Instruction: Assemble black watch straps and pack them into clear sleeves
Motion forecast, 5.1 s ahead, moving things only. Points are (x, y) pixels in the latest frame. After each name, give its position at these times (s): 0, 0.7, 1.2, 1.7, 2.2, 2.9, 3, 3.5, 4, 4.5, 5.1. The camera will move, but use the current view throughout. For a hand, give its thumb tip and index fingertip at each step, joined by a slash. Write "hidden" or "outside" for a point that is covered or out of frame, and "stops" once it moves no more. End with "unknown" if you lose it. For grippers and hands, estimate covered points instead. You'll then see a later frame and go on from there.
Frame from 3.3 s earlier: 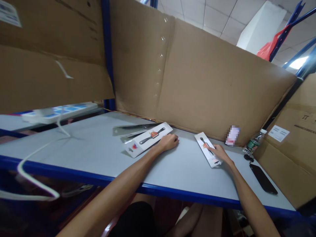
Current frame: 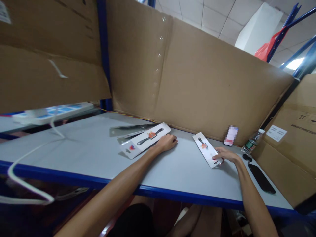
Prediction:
white printed watch strap card: (207, 149) (192, 145) (192, 145) (193, 145) (189, 148) (192, 147) (192, 148) (194, 148) (193, 148) (197, 148) (198, 149)
clear plastic sleeve: (207, 149) (192, 145) (192, 145) (193, 145) (189, 148) (190, 148) (190, 148) (191, 149) (190, 149) stops
left hand: (176, 141)/(174, 145) (185, 146)/(187, 138) (185, 147)/(186, 138) (185, 150)/(186, 138) (189, 152)/(192, 144) (189, 149)/(192, 144) (190, 149)/(192, 143) (191, 152)/(194, 145) stops
right hand: (213, 159)/(209, 154) (207, 149)/(210, 151) (208, 148)/(211, 150) (209, 149)/(212, 151) (205, 151)/(208, 153) (205, 150)/(208, 151) (205, 150)/(207, 150) (208, 151)/(211, 152) (208, 148)/(210, 149) (213, 149)/(215, 149) (214, 149)/(216, 150)

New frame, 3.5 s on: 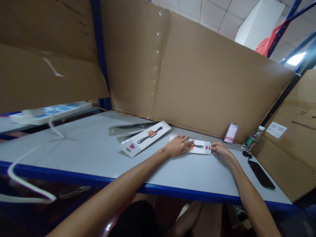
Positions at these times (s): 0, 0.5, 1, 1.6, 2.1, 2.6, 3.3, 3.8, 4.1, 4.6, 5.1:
white printed watch strap card: (194, 146) (193, 146) (197, 146) (198, 147) (204, 147) (209, 148) (209, 148) (211, 149) stops
right hand: (208, 149)/(211, 150) (208, 146)/(211, 147) (213, 146)/(215, 147) (214, 146)/(216, 148) (218, 143)/(218, 143) (223, 146)/(225, 146) (217, 140)/(217, 143) (214, 140)/(214, 148) (215, 141)/(216, 149) (211, 141)/(212, 150) (211, 141)/(212, 150)

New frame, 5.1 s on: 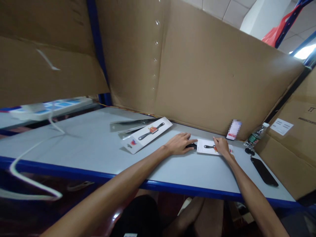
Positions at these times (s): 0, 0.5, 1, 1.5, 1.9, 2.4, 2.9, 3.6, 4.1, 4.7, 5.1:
white printed watch strap card: (214, 147) (223, 148) (229, 147) (222, 148) (224, 150) stops
black watch strap: (192, 145) (193, 146) (193, 144) (193, 143) (194, 144) (195, 144) (195, 144) (197, 145) (197, 145) (195, 146) (201, 141)
clear plastic sleeve: hidden (195, 149) (194, 147) (194, 147) hidden hidden hidden hidden hidden (195, 140) (196, 144)
left hand: (194, 148)/(197, 141) (194, 148)/(197, 141) (192, 145)/(195, 138) (193, 145)/(195, 138) (195, 146)/(196, 140) (195, 146)/(192, 142) (194, 147)/(193, 141) (193, 147)/(201, 137) (193, 148)/(200, 138) (195, 151)/(199, 138) (192, 148)/(193, 135)
right hand: (213, 138)/(214, 146) (223, 138)/(224, 146) (231, 137)/(231, 142) (222, 138)/(223, 139) (196, 145)/(194, 140) (198, 145)/(198, 145) (198, 145)/(195, 144) (196, 147)/(195, 142) (196, 147)/(196, 144) (196, 148)/(196, 143) (202, 143)/(202, 143)

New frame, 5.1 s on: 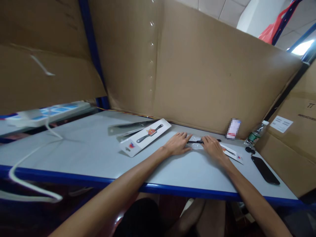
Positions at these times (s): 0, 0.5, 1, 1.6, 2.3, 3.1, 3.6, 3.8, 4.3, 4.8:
black watch strap: (200, 142) (207, 132) (202, 135) (197, 140) (193, 141) stops
clear plastic sleeve: (195, 145) (190, 137) (179, 137) stops
left hand: (191, 149)/(192, 135) (186, 141)/(183, 131) (204, 134)/(205, 141) (200, 136)/(197, 141) (195, 131)/(195, 144) stops
right hand: (201, 144)/(201, 143) (206, 135)/(209, 133) (202, 128)/(202, 135) (197, 133)/(199, 140) (193, 140)/(196, 143) (195, 139)/(196, 141) stops

